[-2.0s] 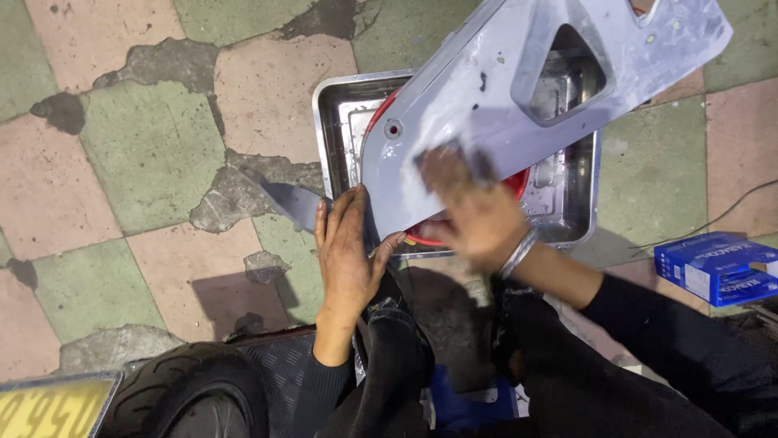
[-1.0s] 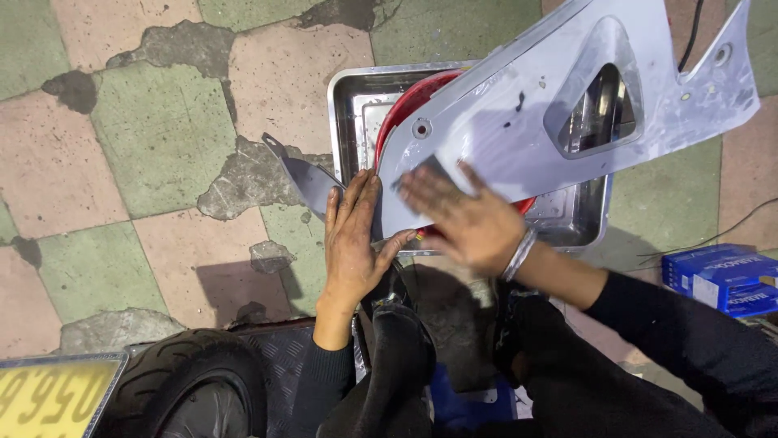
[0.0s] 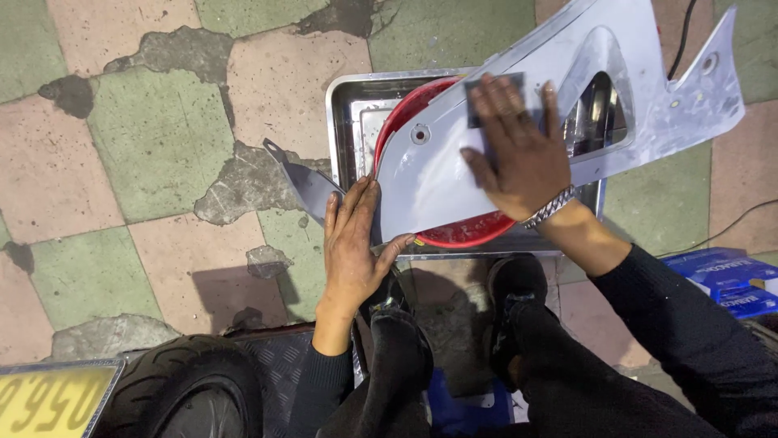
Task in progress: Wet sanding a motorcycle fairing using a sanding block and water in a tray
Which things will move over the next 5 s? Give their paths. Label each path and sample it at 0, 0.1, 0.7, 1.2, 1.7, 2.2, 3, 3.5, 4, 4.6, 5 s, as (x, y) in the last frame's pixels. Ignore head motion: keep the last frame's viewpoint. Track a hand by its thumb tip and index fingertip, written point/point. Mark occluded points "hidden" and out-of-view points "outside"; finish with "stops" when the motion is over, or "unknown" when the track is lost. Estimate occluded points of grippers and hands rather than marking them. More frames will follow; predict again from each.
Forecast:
grey motorcycle fairing panel: (523, 129) (523, 132) (524, 132) (525, 133) (524, 131) (524, 131) (529, 148) (541, 168) (549, 162) stops
dark sandpaper block: (495, 100) (477, 123) (474, 132) (492, 109) (477, 125) (460, 135) (509, 120) (525, 151) (539, 129) (483, 172) (494, 169)
left hand: (413, 238)/(376, 186) (414, 238)/(376, 187) (414, 240)/(377, 187) (414, 240)/(377, 188) (414, 240)/(377, 188) (415, 240)/(378, 188) (416, 257)/(382, 205) (437, 273)/(416, 193) (452, 268)/(419, 180) stops
right hand: (454, 157)/(467, 107) (438, 184)/(452, 106) (441, 184)/(448, 129) (459, 153)/(465, 102) (432, 174)/(446, 115) (440, 180)/(429, 137) (474, 170)/(486, 118) (487, 191)/(501, 144) (509, 167)/(520, 120) (460, 219)/(455, 176) (465, 205)/(461, 165)

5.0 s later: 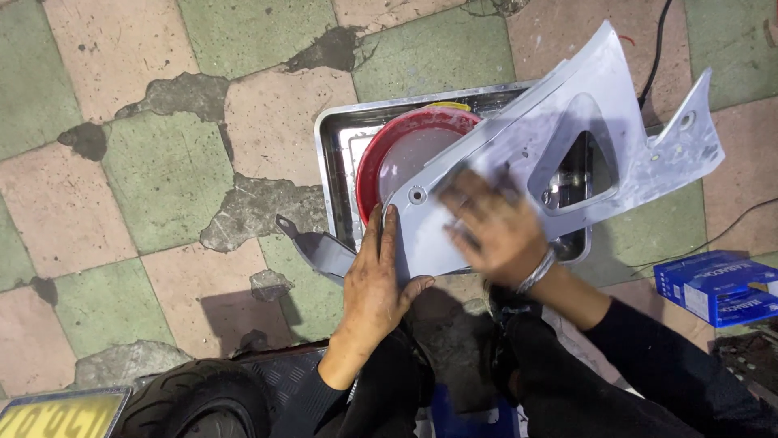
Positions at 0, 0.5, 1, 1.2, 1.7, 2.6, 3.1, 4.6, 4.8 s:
dark sandpaper block: (462, 192) (501, 149) (459, 191) (497, 149) (473, 174) (463, 187) (511, 146) (500, 149) (450, 194)
right hand: (437, 227)/(430, 190) (475, 188)/(476, 147) (432, 232)/(425, 191) (477, 183)/(474, 145) (456, 207)/(452, 169) (443, 215)/(440, 180) (492, 175)/(498, 134) (484, 180)/(488, 140) (429, 241)/(428, 194)

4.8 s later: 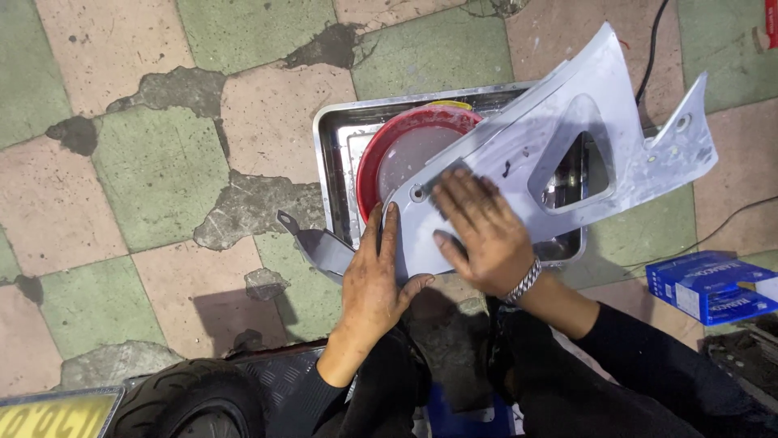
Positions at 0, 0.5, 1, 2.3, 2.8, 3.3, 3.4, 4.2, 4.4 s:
grey motorcycle fairing panel: (513, 181) (512, 179) (511, 179) (498, 203) (498, 200) (502, 204) (501, 204) (505, 175) (508, 171)
dark sandpaper block: (453, 190) (474, 173) (516, 144) (428, 156) (431, 160) (438, 157) (452, 171) (508, 138) (474, 166)
left hand: (431, 282)/(393, 203) (429, 281)/(392, 202) (429, 282)/(391, 204) (429, 287)/(395, 210) (428, 292)/(398, 217) (429, 291)/(399, 217) (428, 293)/(398, 217) (426, 267)/(388, 196) (428, 267)/(391, 198)
right hand: (431, 236)/(431, 189) (455, 209)/(459, 176) (498, 173)/(504, 136) (431, 160)/(427, 154) (434, 154)/(431, 156) (441, 146)/(428, 148) (450, 156)/(434, 155) (519, 160)/(492, 127) (471, 202)/(462, 170)

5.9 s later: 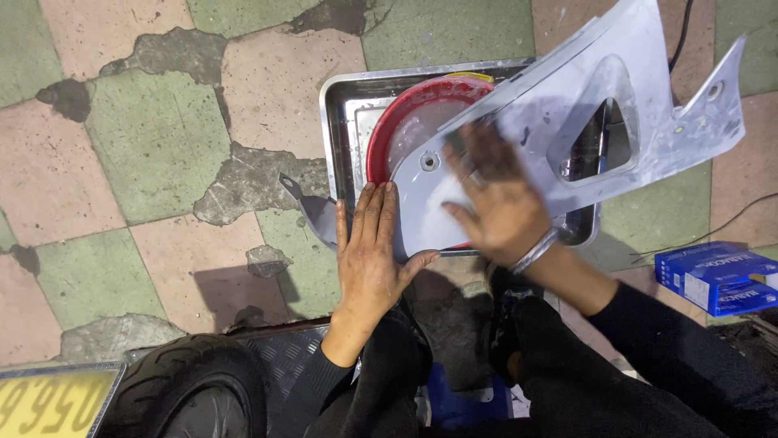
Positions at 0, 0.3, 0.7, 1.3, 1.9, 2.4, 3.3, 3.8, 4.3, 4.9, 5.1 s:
dark sandpaper block: (477, 142) (487, 134) (494, 127) (454, 171) (462, 156) (457, 164) (460, 162) (474, 137) (461, 166) (469, 155) (471, 150)
right hand: (440, 203)/(440, 143) (456, 186)/(467, 130) (456, 179)/(474, 123) (420, 241)/(433, 171) (412, 225)/(439, 152) (404, 240)/(438, 167) (405, 241)/(438, 170) (418, 209)/(454, 142) (402, 254)/(438, 181) (408, 226)/(447, 158) (411, 218)/(450, 147)

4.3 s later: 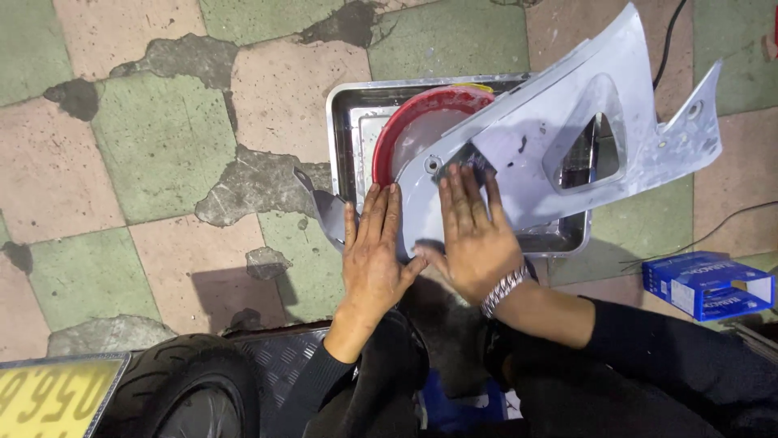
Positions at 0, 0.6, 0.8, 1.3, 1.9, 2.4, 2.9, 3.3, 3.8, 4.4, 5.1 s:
dark sandpaper block: (464, 169) (473, 158) (476, 153) (483, 147) (450, 182) (445, 181) (449, 176) (434, 199) (469, 144) (457, 151) (455, 158)
right hand: (407, 252)/(443, 183) (414, 225)/(452, 161) (419, 216)/(455, 151) (419, 211)/(463, 150) (407, 261)/(429, 196) (426, 238)/(422, 188) (429, 233)/(428, 183) (412, 274)/(413, 211) (443, 201)/(456, 141) (431, 213)/(434, 156) (427, 215)/(431, 159)

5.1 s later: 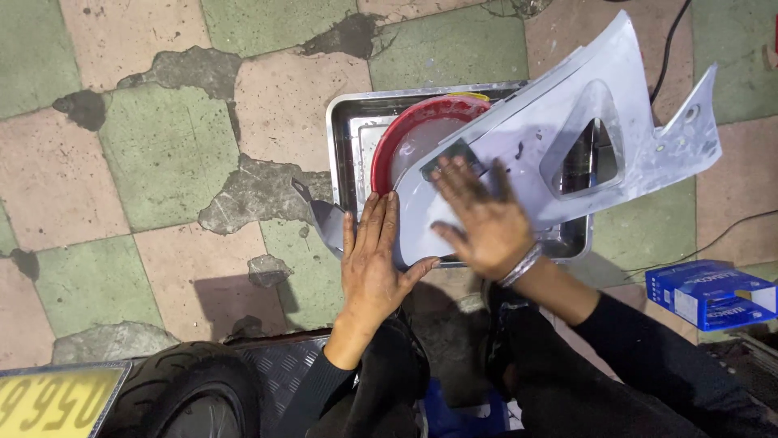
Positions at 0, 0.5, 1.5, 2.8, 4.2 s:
dark sandpaper block: (453, 168) (476, 164) (473, 145) (459, 166) (461, 154)
right hand: (426, 224)/(430, 169) (445, 208)/(452, 151) (436, 204)/(451, 145) (410, 239)/(439, 172) (405, 216)/(445, 155)

